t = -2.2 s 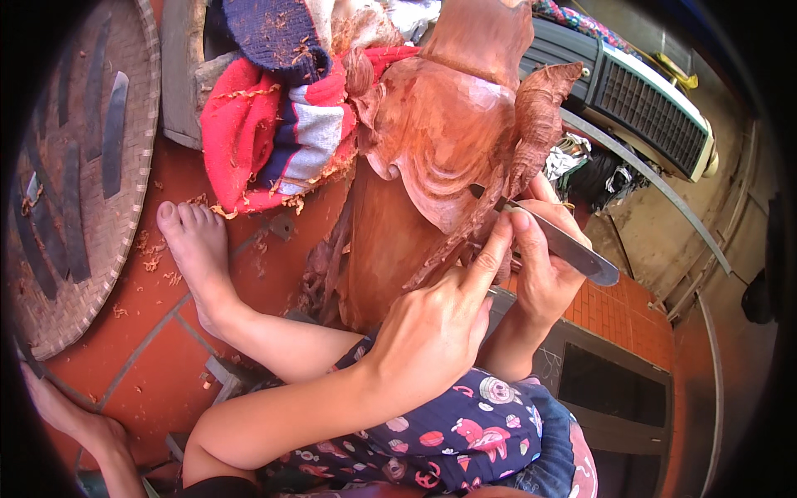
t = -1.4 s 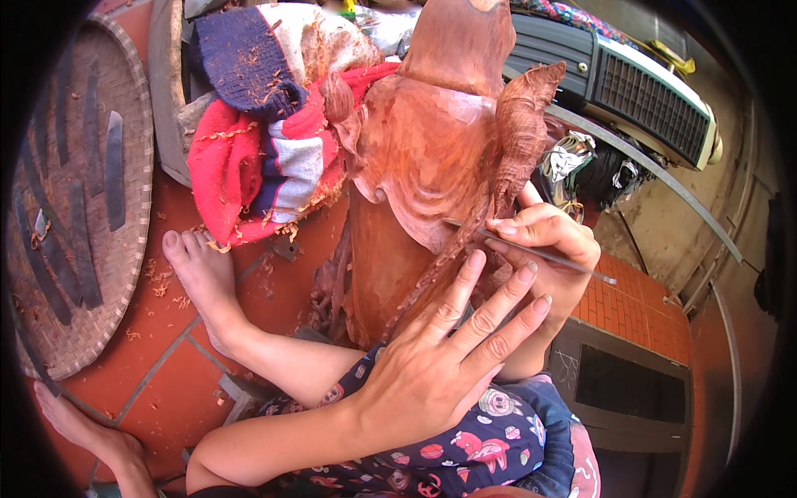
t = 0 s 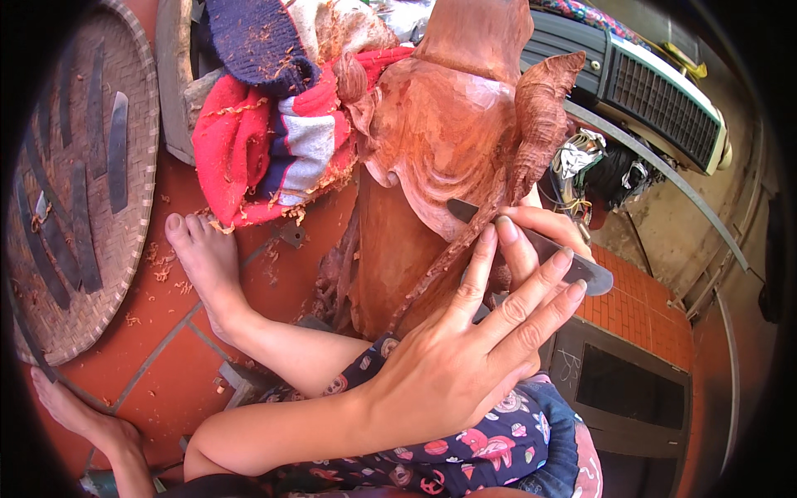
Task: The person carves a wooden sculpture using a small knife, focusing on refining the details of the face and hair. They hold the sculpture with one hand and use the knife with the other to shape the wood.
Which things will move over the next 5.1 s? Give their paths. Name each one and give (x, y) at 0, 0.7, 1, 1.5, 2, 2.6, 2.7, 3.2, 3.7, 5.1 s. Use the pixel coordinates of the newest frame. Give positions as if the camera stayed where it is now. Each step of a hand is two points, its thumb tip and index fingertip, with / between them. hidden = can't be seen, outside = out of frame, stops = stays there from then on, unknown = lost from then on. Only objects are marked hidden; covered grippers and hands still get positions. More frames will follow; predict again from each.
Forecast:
flat steel carving blade: (538, 245) (551, 247) (550, 248) (559, 236) (553, 242) (560, 234) (569, 223) (564, 230) (564, 228) (553, 260)
left hand: (521, 366)/(575, 282) (527, 370)/(572, 278) (524, 371)/(568, 278) (535, 360)/(581, 269) (540, 347)/(577, 247) (541, 341)/(575, 228) (545, 337)/(580, 219) (538, 343)/(569, 230) (550, 358)/(590, 252) (528, 390)/(573, 277)
right hand: (498, 224)/(503, 212) (503, 223)/(504, 215) (501, 220)/(507, 211) (521, 214)/(526, 203) (526, 225)/(531, 207) (531, 214)/(535, 198) (538, 208)/(540, 191) (534, 227)/(542, 197) (530, 210)/(544, 199) (530, 216)/(532, 215)

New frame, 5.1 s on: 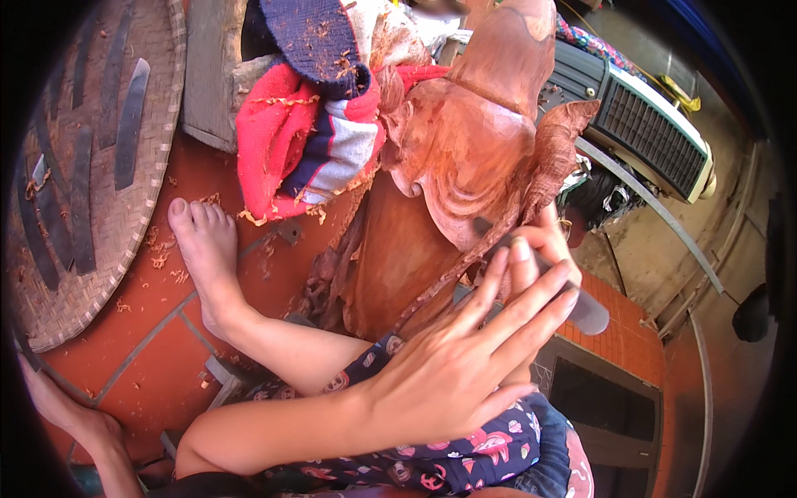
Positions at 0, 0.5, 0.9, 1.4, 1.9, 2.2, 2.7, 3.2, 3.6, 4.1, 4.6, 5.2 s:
flat steel carving blade: (545, 274) (559, 261) (555, 265) (565, 255) (547, 274) (549, 272) (559, 268) (574, 256) (562, 264) (564, 256) (548, 259) (545, 259)
left hand: (520, 388)/(566, 289) (526, 371)/(575, 275) (519, 372)/(569, 275) (521, 366)/(566, 269) (520, 377)/(561, 269) (521, 379)/(561, 263) (523, 380)/(565, 248) (525, 376)/(567, 243) (521, 377)/(563, 249) (523, 369)/(569, 245) (517, 373)/(560, 264) (522, 391)/(565, 292)
right hand: (529, 235)/(530, 233) (533, 227)/(532, 227) (532, 232)/(528, 230) (532, 226)/(528, 226) (518, 237)/(515, 237) (520, 236)/(514, 234) (528, 230)/(522, 233) (531, 229)/(527, 223) (528, 232)/(520, 220) (538, 230)/(526, 223) (526, 229)/(521, 218) (513, 235)/(512, 229)

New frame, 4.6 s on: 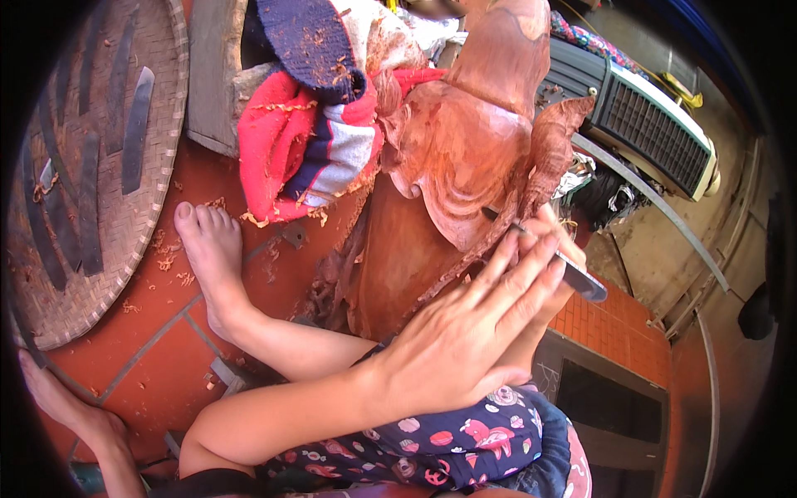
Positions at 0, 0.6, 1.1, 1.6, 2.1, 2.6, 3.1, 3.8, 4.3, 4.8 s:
flat steel carving blade: (550, 255) (547, 255) (570, 257) (576, 247) (593, 252) (581, 225) (569, 213) (549, 214) (551, 207) (562, 223)
left hand: (520, 371)/(561, 259) (525, 389)/(567, 287) (532, 375)/(577, 267) (533, 362)/(572, 251) (492, 369)/(531, 305) (480, 315)/(507, 224) (478, 316)/(487, 221) (485, 286)/(496, 195) (490, 284)/(498, 191) (487, 306)/(509, 240)
right hand: (528, 225)/(522, 215) (514, 231)/(514, 225) (526, 229)/(527, 223) (540, 230)/(539, 216) (587, 244)/(576, 213) (545, 215)/(558, 200) (528, 205)/(535, 195) (516, 193)/(515, 176) (517, 192)/(516, 176) (534, 209)/(535, 188)

